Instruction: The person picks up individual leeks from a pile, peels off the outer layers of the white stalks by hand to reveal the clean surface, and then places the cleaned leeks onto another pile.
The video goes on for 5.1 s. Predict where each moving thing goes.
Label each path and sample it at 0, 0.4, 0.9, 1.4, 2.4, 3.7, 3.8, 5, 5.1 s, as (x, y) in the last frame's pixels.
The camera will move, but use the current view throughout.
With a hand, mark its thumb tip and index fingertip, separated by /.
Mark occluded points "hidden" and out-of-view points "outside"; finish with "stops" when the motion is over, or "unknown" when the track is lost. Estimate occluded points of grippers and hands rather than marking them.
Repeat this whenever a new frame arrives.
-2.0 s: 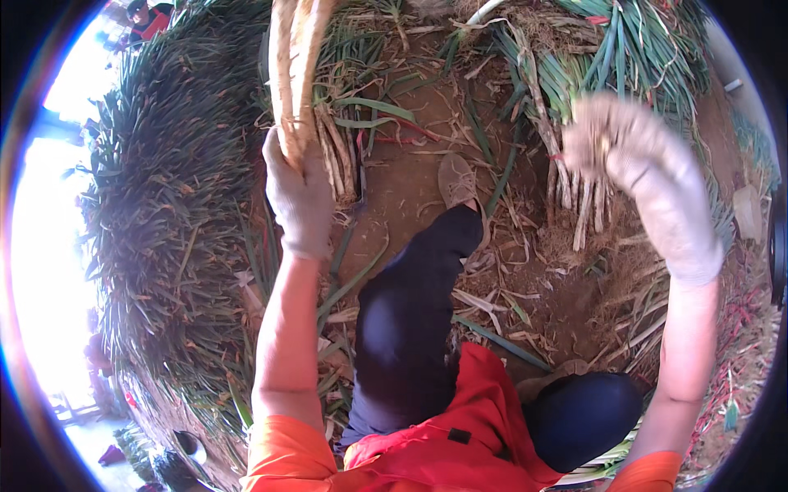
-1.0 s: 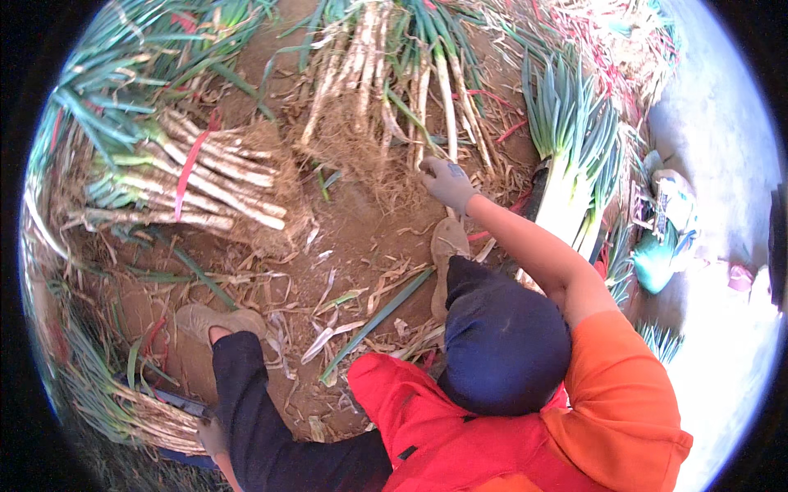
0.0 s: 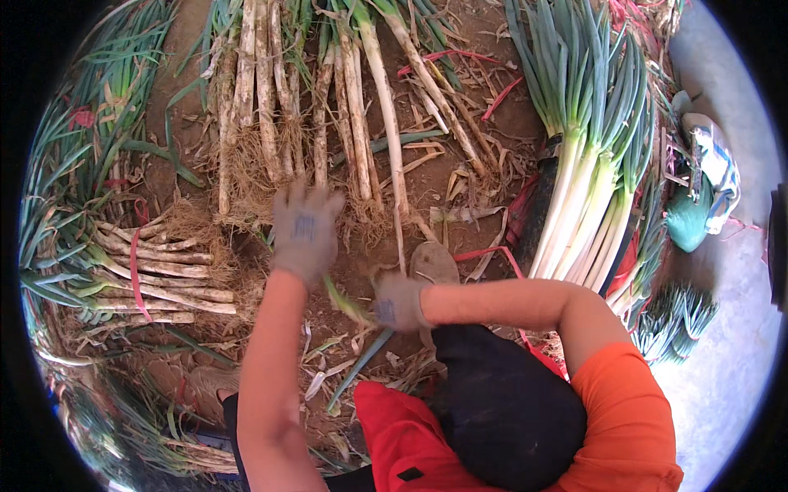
bunch of unpeeled leeks: (348, 80) (348, 80) (349, 79) (352, 87) (347, 92) (325, 125) (338, 124) outside outside
large leek with green leaves: (412, 55) (412, 55) (412, 55) (412, 55) (391, 66) (354, 75) (375, 65) hidden hidden
loose green leek leaf: (348, 305) (414, 335) stops
left hand: (319, 231)/(334, 203) (336, 329)/(331, 314) (359, 181)/(347, 174) (369, 218)/(372, 205) (361, 238)/(367, 231) (371, 259)/(364, 242) (379, 281)/(373, 265) outside (226, 488)/(225, 489)
right hand: (393, 316)/(390, 310) (351, 167)/(372, 134) (366, 153)/(362, 145) (366, 183)/(369, 170) (423, 196)/(432, 186) (365, 169)/(365, 159) (389, 156)/(392, 148) outside outside/(161, 471)

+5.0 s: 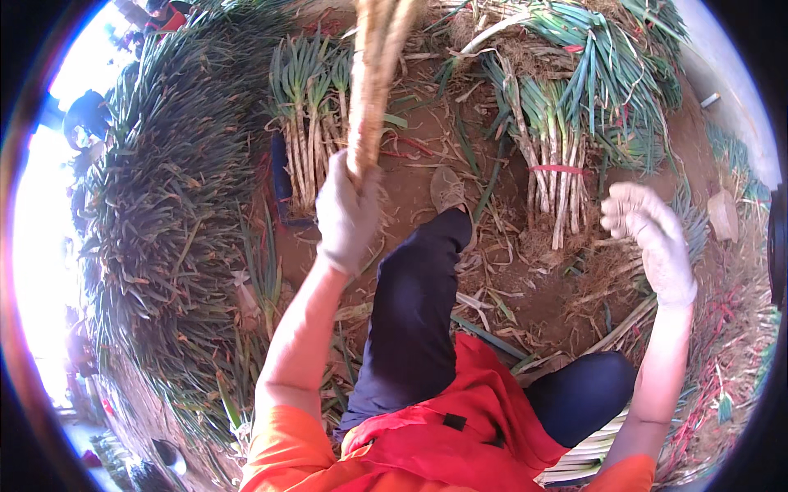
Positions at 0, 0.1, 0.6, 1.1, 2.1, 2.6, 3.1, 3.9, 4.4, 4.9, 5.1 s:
bunch of unpeeled leeks: (376, 55) (340, 69) (332, 122) (433, 146) hidden hidden hidden hidden hidden hidden hidden
large leek with green leaves: hidden hidden hidden (635, 317) (661, 278) (647, 296) (671, 285) (623, 277) (634, 301) (608, 327) (605, 309)
left hand: (374, 175)/(355, 161) (345, 167)/(329, 160) (321, 190)/(306, 191) (498, 258)/(498, 238) (637, 306)/(623, 306) (553, 381)/(565, 352) (588, 353)/(590, 333) (595, 324)/(601, 291) (603, 349)/(617, 316) (576, 352)/(588, 325) (588, 350)/(599, 322)
right hand: (635, 211)/(619, 191) (628, 228)/(616, 215) (599, 354)/(596, 351) (594, 354)/(598, 356) (639, 287)/(624, 284) (678, 263)/(672, 260) (699, 281)/(695, 270) (607, 317)/(601, 319) (694, 275)/(678, 266) (685, 281)/(678, 274) (667, 284)/(659, 282)

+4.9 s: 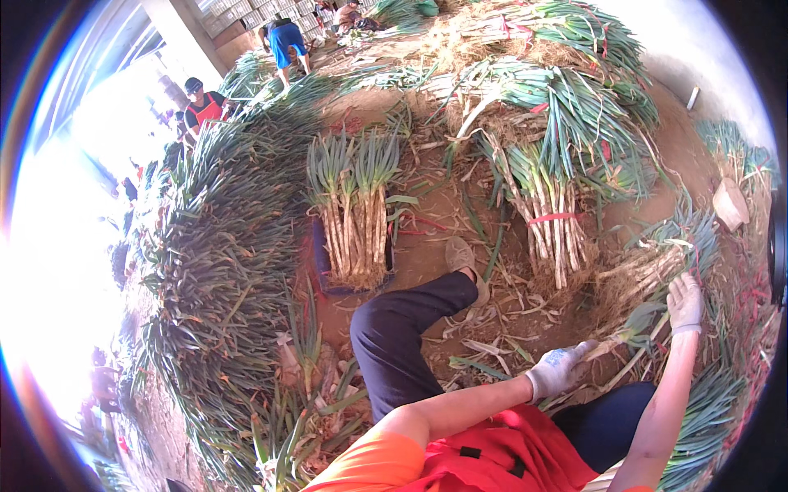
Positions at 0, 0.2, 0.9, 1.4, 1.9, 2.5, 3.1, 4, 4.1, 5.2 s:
large leek with green leaves: (616, 338) (618, 330) (647, 295) (643, 295) (633, 299) (657, 306) (664, 289) (660, 301) (663, 304) (654, 294)
left hand: (585, 366)/(592, 340) (593, 359)/(599, 331) (579, 360)/(593, 334) (641, 291)/(642, 287) (585, 323)/(590, 316) (476, 354)/(470, 345) (610, 329)/(611, 332) (570, 377)/(579, 372) (562, 379)/(568, 379) (585, 345)/(581, 336)
right hand: (689, 275)/(682, 272) (675, 287)/(669, 290) (689, 257)/(679, 249) (677, 256)/(674, 251) (672, 264)/(668, 262) (708, 283)/(706, 279) (690, 266)/(684, 263) (680, 258)/(680, 259) (683, 262)/(682, 263) (683, 259)/(675, 250)

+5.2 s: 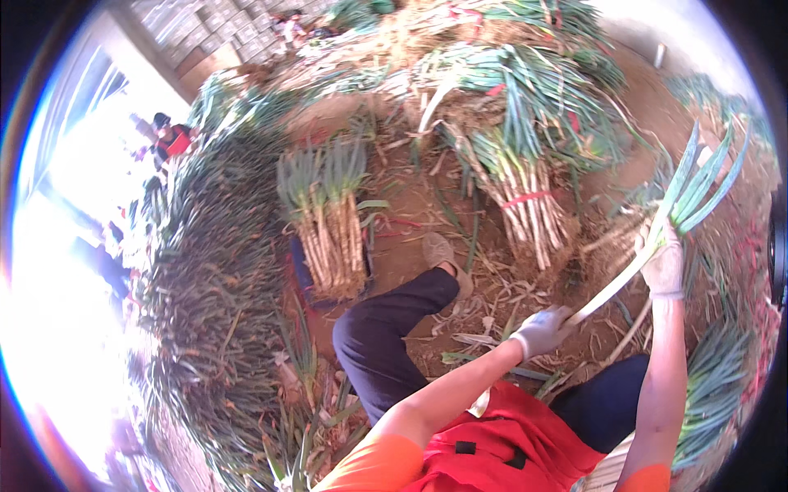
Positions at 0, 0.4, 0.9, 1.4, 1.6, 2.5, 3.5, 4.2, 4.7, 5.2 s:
large leek with green leaves: (640, 261) (613, 240) (596, 243) (648, 249) (652, 253) (632, 262) (626, 265) (618, 274) (632, 263) (638, 269)
left hand: (576, 323)/(571, 314) (605, 247)/(600, 235) (601, 244)/(602, 239) (485, 332)/(481, 329) (469, 329)/(464, 325) (626, 260)/(631, 258) (604, 267)/(607, 268) (600, 282)/(606, 288) (502, 362)/(496, 360) (577, 333)/(581, 331)
right hand: (667, 220)/(656, 212) (624, 217)/(610, 211) (612, 211)/(602, 206) (672, 217)/(665, 213) (682, 218)/(674, 212) (665, 210)/(649, 207) (663, 208)/(642, 208) (650, 215)/(622, 217) (678, 209)/(669, 211) (670, 217)/(662, 217)

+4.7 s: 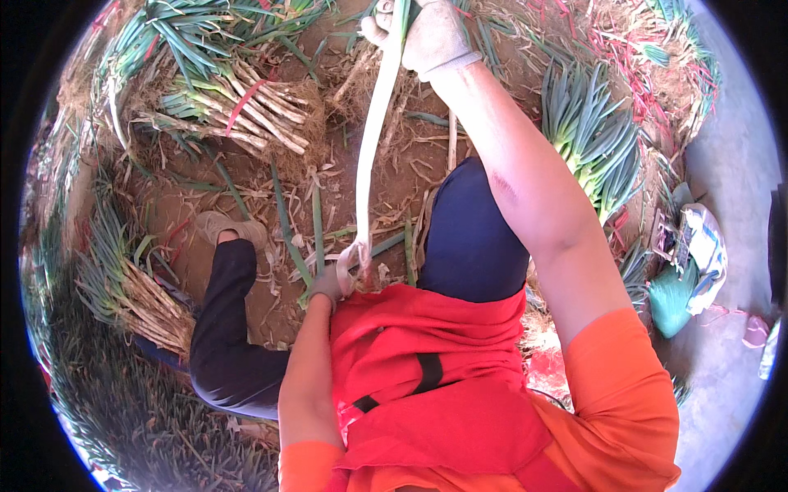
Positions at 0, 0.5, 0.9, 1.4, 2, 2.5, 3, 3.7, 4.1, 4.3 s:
large leek with green leaves: (388, 74) (391, 76) (417, 73) (441, 80) (454, 89) (421, 82) (418, 90) (427, 84) (420, 48) (465, 40)
left hand: (348, 262)/(344, 263) (372, 196)/(380, 186) (363, 273)/(387, 261) (341, 413)/(346, 409) (291, 268)/(283, 262) (404, 167)/(406, 168) (379, 245)/(393, 261) (317, 258)/(302, 240) (346, 258)/(349, 244) (319, 285)/(319, 279)
right hand: outside outside/(388, 2) (424, 10)/(421, 13) (446, 27)/(443, 31) (477, 24)/(474, 28) (437, 5)/(434, 16) (426, 32)/(412, 31) (460, 9)/(451, 18) outside outside

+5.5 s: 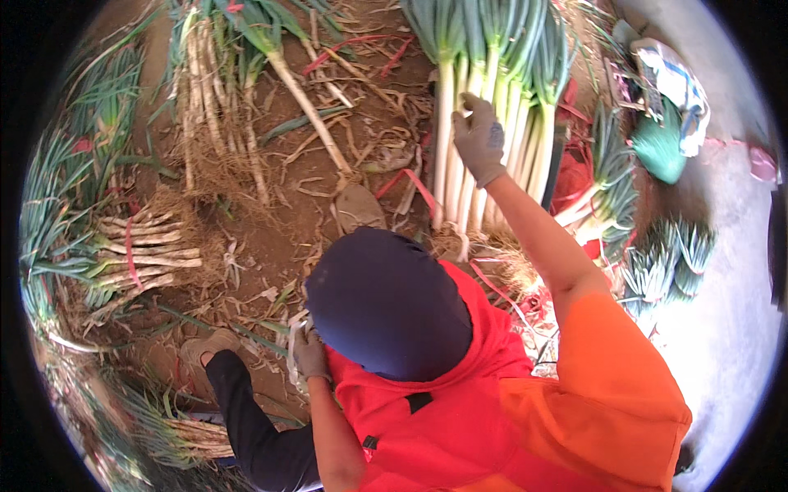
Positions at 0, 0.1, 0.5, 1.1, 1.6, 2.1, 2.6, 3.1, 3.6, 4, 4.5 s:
large leek with green leaves: (283, 71) (283, 71) (283, 63) (246, 126) (260, 180) (188, 158) (183, 176) (200, 100) (207, 105) (159, 163) (151, 184)
left hand: (309, 329)/(309, 325) (314, 325)/(315, 320) (309, 280)/(311, 275) (277, 244)/(288, 237) (308, 373)/(284, 361) (221, 308)/(234, 287) (164, 271)/(169, 251) (193, 270)/(194, 250) (245, 317)/(229, 310) (182, 287)/(176, 243) (152, 298)/(145, 300)
right hand: (455, 115)/(462, 99) (388, 147)/(390, 131) (335, 165)/(343, 157) (295, 269)/(296, 260) (244, 156)/(247, 168) (96, 153)/(84, 172) (90, 151)/(78, 171) (114, 69)/(113, 89) (128, 77)/(128, 90) (79, 180)/(79, 189) (67, 179)/(69, 191)

